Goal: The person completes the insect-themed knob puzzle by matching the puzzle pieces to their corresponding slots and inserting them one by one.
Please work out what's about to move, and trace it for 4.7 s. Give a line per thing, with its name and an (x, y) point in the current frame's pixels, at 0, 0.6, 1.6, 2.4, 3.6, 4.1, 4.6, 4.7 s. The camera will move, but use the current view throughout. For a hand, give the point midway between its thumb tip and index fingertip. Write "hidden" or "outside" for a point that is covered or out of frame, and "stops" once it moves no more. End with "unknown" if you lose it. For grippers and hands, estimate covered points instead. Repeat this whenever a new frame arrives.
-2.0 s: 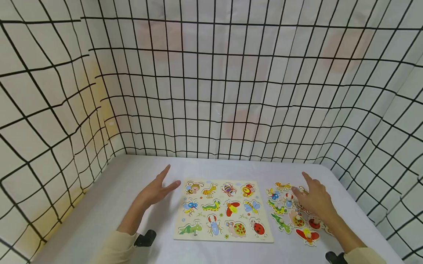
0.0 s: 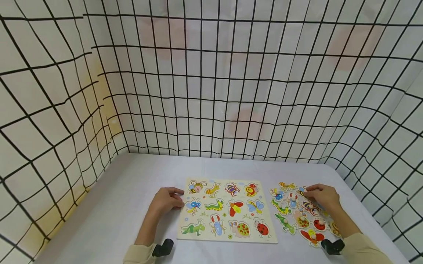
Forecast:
bee puzzle piece: (305, 192) (305, 193) (303, 188) (276, 181) (238, 181) (221, 183) (207, 184) (203, 185)
right hand: (309, 190) (309, 190) (307, 185) (280, 179) (241, 180) (223, 181) (209, 183) (206, 184)

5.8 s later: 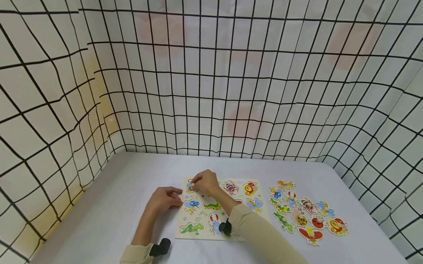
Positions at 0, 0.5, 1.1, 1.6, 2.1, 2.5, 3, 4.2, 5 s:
right hand: (196, 184) (196, 185) (196, 185) (197, 186) (197, 186) (199, 183) (212, 178) (261, 175) (284, 178)

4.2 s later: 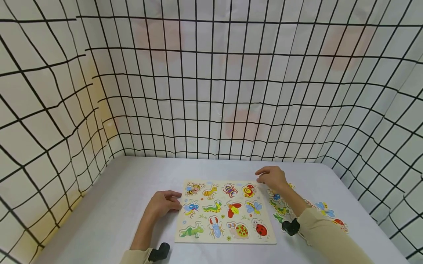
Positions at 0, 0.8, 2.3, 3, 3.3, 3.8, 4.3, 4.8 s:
orange ant puzzle piece: (284, 186) (284, 186) (282, 185) (280, 182) (273, 181) (260, 181) (246, 184) (231, 188)
right hand: (260, 176) (282, 179) (286, 184) (283, 180) (276, 180) (263, 180) (249, 183) (234, 186)

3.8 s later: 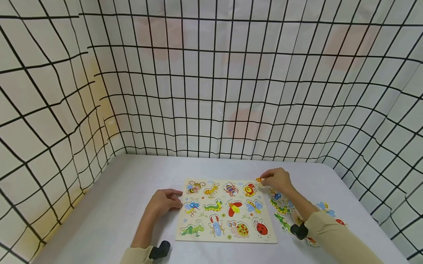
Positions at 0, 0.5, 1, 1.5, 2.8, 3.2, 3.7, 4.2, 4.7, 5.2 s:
orange ant puzzle piece: (261, 180) (247, 183) (232, 187) (221, 188) (209, 191) stops
right hand: (264, 180) (250, 182) (235, 185) (224, 187) (213, 189) (213, 190) (212, 190) (213, 190) (223, 186) (235, 184)

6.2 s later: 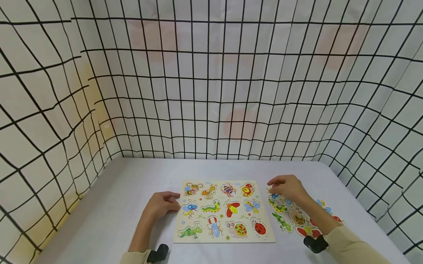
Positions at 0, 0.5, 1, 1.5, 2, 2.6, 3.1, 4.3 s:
striped spider puzzle piece: (305, 204) (305, 204) (305, 204) (305, 204) (305, 204) (306, 203) (299, 199) (260, 191)
right hand: (272, 187) (294, 189) (304, 195) (306, 202) (308, 203) (308, 202) (302, 198) (262, 191)

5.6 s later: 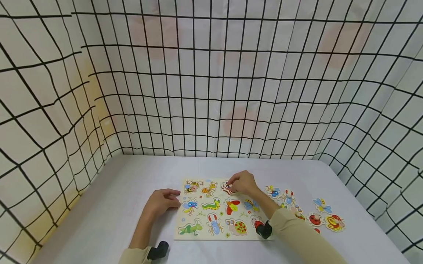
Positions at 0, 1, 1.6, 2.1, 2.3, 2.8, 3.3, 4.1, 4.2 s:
right hand: (233, 187) (230, 187) (230, 187) (231, 186) (236, 184) (250, 185) (268, 186) (302, 194) (306, 196)

